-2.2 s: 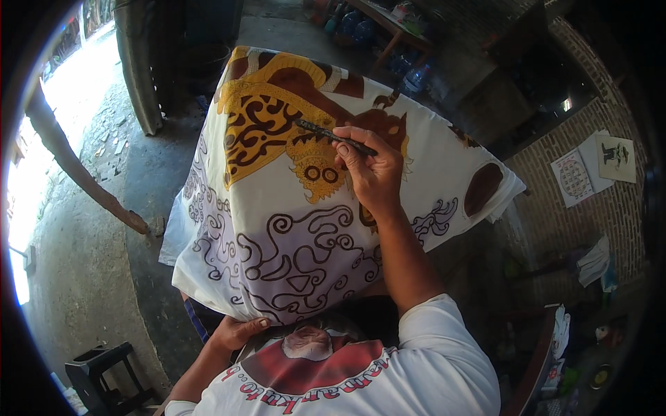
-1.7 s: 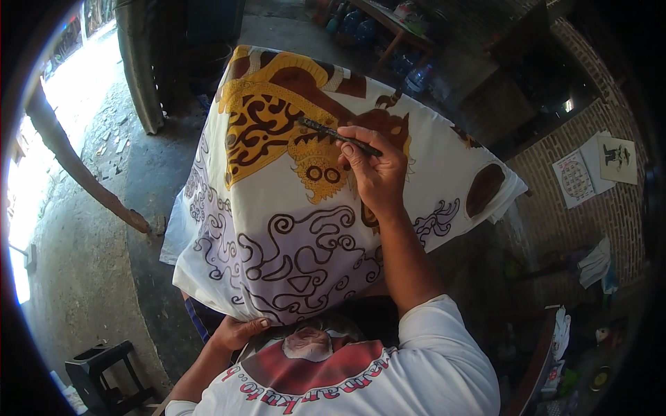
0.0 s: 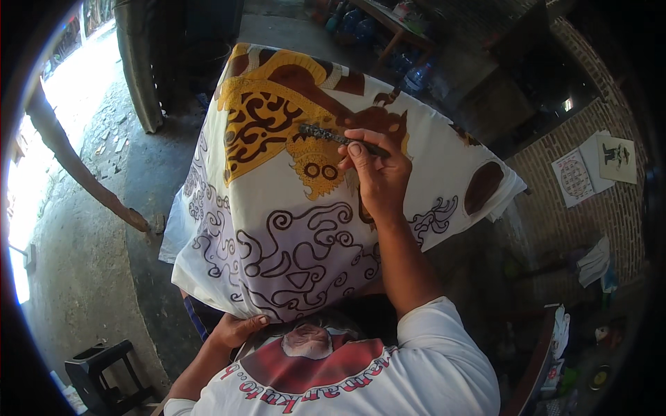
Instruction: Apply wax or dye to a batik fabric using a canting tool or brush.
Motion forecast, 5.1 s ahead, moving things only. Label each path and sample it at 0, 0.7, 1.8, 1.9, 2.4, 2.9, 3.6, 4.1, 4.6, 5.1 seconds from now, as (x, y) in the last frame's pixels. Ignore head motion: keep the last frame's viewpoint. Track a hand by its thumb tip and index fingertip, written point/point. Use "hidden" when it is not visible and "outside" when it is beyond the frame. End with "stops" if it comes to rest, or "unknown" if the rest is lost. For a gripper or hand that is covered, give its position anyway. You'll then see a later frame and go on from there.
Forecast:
dark canting tool: (341, 139) (435, 214) hidden hidden hidden hidden (446, 206) (390, 176) (385, 175) (379, 186)
left hand: (265, 321)/(268, 303) (251, 297)/(262, 289) (245, 304)/(232, 284) (247, 302)/(234, 281) (251, 310)/(238, 288) (273, 314)/(271, 292) (277, 322)/(275, 300) (279, 327)/(281, 308) stops
right hand: (351, 146)/(349, 134) (461, 230)/(453, 217) (441, 323)/(439, 322) (444, 327)/(441, 327) (428, 331)/(427, 331) (447, 340)/(444, 336) (471, 225)/(464, 210) (409, 189)/(403, 177) (396, 185)/(392, 173) (392, 197)/(388, 185)

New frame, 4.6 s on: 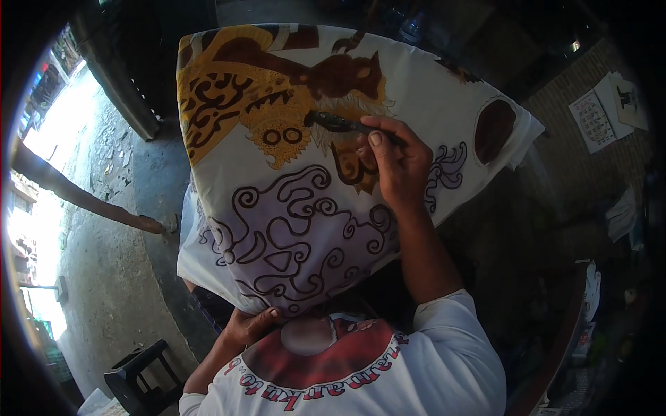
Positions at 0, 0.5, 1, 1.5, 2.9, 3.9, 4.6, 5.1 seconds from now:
dark canting tool: (356, 127) (350, 140) (349, 143) (351, 147) (339, 145) (341, 143) (347, 138) (339, 143)
right hand: (372, 136)/(365, 123) (370, 151)/(362, 138) (366, 152)/(359, 138) (370, 156)/(362, 143) (357, 155)/(351, 140) (361, 153)/(353, 139) (366, 148)/(359, 133) (359, 151)/(350, 138)

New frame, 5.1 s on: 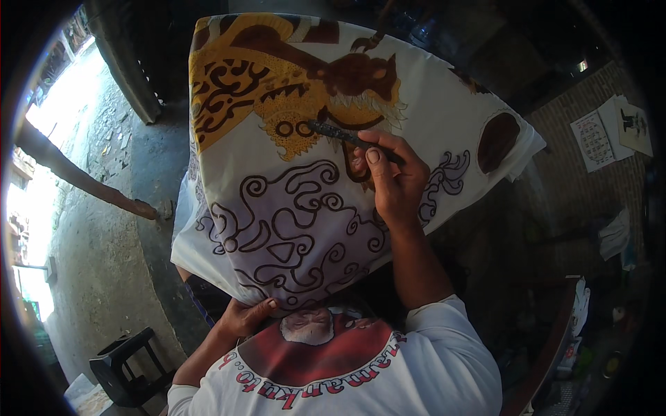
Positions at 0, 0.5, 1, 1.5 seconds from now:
dark canting tool: (354, 140) (349, 141) (353, 138) (329, 139)
right hand: (372, 150)/(364, 136) (365, 152)/(359, 138) (371, 149)/(364, 135) (346, 148)/(340, 134)

